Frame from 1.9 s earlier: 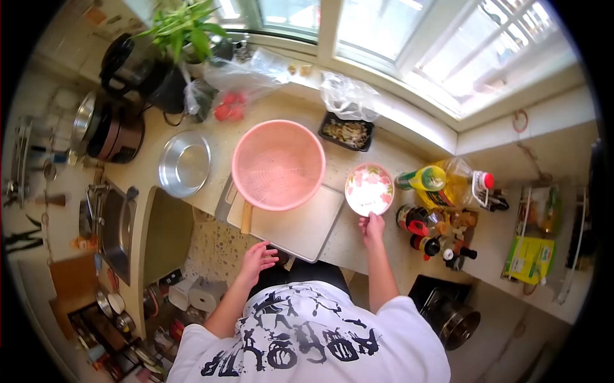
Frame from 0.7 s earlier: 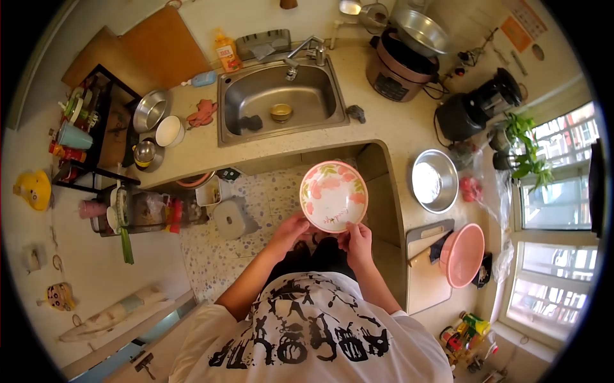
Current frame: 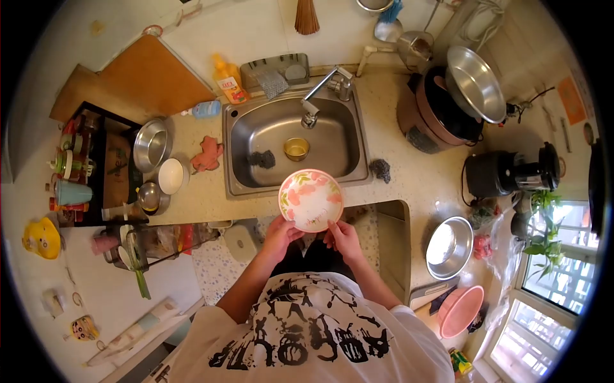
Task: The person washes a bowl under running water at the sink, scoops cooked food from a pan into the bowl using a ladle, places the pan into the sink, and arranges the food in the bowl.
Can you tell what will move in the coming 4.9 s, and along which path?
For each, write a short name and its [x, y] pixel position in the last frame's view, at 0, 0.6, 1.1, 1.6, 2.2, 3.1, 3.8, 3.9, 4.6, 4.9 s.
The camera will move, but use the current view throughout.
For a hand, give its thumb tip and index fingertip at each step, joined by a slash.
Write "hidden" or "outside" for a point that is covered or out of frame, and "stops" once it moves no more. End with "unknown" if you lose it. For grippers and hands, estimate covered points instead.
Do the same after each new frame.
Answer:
floral ceramic bowl: [311, 200] [293, 156] [301, 142] [307, 137] [312, 138] [314, 134] [311, 137] [311, 136] [306, 143] [310, 144]
left hand: [292, 220]/[296, 211] [276, 163]/[282, 166] [287, 146]/[290, 152] [293, 141]/[297, 146] [292, 138]/[296, 142] [290, 130]/[301, 133] [293, 141]/[303, 142] [291, 138]/[302, 139] [286, 141]/[293, 144] [289, 147]/[296, 151]
right hand: [330, 220]/[325, 228] [332, 136]/[341, 117] [324, 101]/[337, 82] [334, 128]/[344, 120] [322, 150]/[319, 154] [319, 147]/[321, 148] [326, 149]/[323, 148] [325, 149]/[323, 147] [301, 161]/[304, 145] [296, 147]/[300, 137]

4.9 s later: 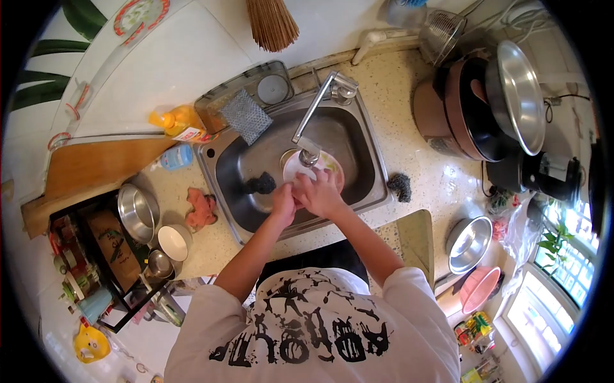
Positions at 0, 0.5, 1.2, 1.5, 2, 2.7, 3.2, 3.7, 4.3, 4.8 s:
floral ceramic bowl: [314, 171] [301, 180] [274, 194] [265, 200] [264, 202] [325, 267] [399, 323] [423, 357] [445, 347] [450, 335]
left hand: [290, 183]/[298, 184] [286, 189]/[293, 185] [270, 206]/[265, 196] [264, 208]/[258, 200] [268, 231]/[256, 207] [305, 254]/[314, 250] [378, 316]/[382, 308] [414, 351]/[417, 345] [444, 341]/[444, 338] [453, 329]/[449, 322]
right hand: [300, 193]/[301, 176] [326, 188]/[328, 177] [324, 123]/[318, 105] [303, 214]/[295, 199] [280, 220]/[278, 211] [327, 281]/[326, 277] [388, 334]/[396, 331] [389, 354]/[388, 353] [427, 347]/[425, 345] [437, 335]/[435, 333]

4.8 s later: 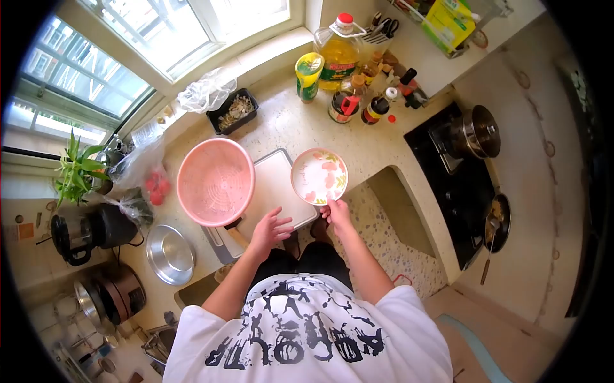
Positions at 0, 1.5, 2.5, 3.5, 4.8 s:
floral ceramic bowl: [319, 176] [330, 164] stops
left hand: [274, 216]/[280, 209] [357, 228]/[365, 225] unknown
right hand: [328, 198]/[324, 204] [452, 244]/[454, 238] unknown

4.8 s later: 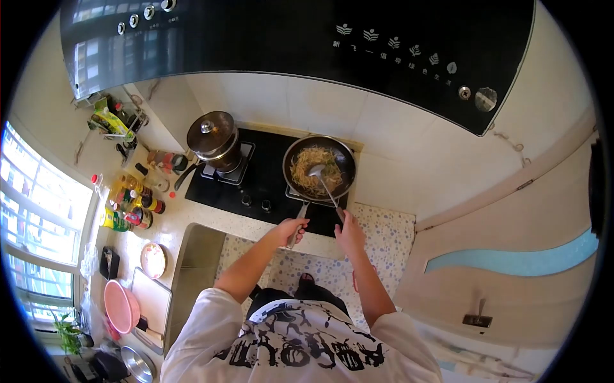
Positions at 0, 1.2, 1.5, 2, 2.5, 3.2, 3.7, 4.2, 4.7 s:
black frying pan: [319, 169] [165, 261] [143, 270] [133, 268] [129, 268] stops
metal ladle: [329, 191] [187, 248] [151, 248] [131, 266] [137, 258] [142, 260] [146, 260] [145, 257] [150, 247]
stir-fried shredded vegetables: [316, 170] [165, 265] [143, 273] [134, 272] [135, 268] [136, 268] [138, 265] stops
left hand: [308, 221]/[304, 227] [198, 318]/[198, 325] [173, 321]/[175, 325] [163, 310]/[164, 318] [159, 298]/[164, 307] [161, 305]/[164, 313] [161, 308]/[163, 316] [157, 309]/[159, 316] [154, 309]/[156, 316]
right hand: [338, 224]/[346, 211] [212, 263]/[214, 258] [167, 263]/[167, 257] [142, 263]/[138, 259] [149, 247]/[144, 245] [155, 249]/[149, 248] [159, 251]/[152, 249] [158, 249]/[151, 247] [163, 241]/[158, 238]

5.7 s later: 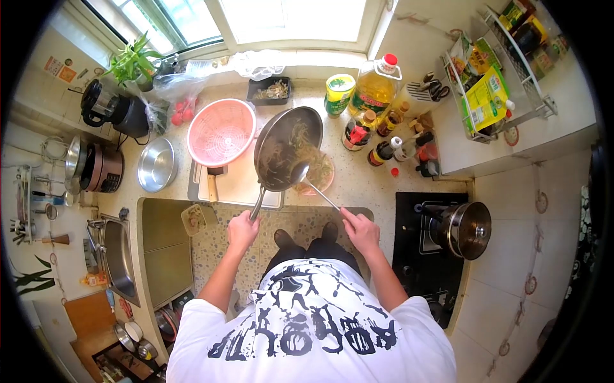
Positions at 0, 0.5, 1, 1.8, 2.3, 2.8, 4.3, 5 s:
black frying pan: [288, 148] [285, 145] [285, 142] [285, 145] [282, 144] [289, 140] [288, 133] [297, 133]
metal ladle: [318, 190] [326, 192] [343, 196] [333, 153] [320, 146] [324, 174] [296, 154] [316, 146]
stir-fried shredded vegetables: [308, 163] [306, 162] [308, 162] [310, 165] [308, 166] [312, 177] [309, 184] [309, 184]
left hand: [259, 218]/[250, 221] [257, 214]/[249, 216] [254, 212]/[246, 215] [257, 220]/[249, 221] [256, 221]/[248, 222] [258, 213]/[250, 214] [265, 212]/[257, 213] [269, 210]/[260, 212]
right hand: [345, 222]/[343, 210] [352, 225]/[351, 214] [367, 229]/[367, 218] [355, 197]/[357, 181] [347, 181]/[344, 165] [348, 209]/[347, 194] [322, 191]/[320, 175] [338, 187]/[338, 172]

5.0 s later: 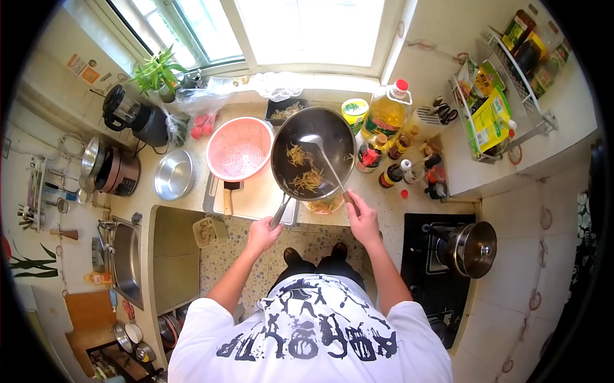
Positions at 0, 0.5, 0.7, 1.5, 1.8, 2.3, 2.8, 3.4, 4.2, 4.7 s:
metal ladle: [331, 167] [344, 181] [343, 172] [340, 197] [349, 204] [339, 199] [337, 192] [336, 202] [346, 197] [350, 182]
right hand: [350, 205]/[350, 191] [366, 223]/[367, 209] [360, 210]/[361, 197] [362, 233]/[362, 219] [370, 240]/[370, 227] [360, 233]/[360, 220] [357, 228]/[359, 218] [363, 232]/[361, 219] [370, 228]/[368, 215] [372, 221]/[373, 207]

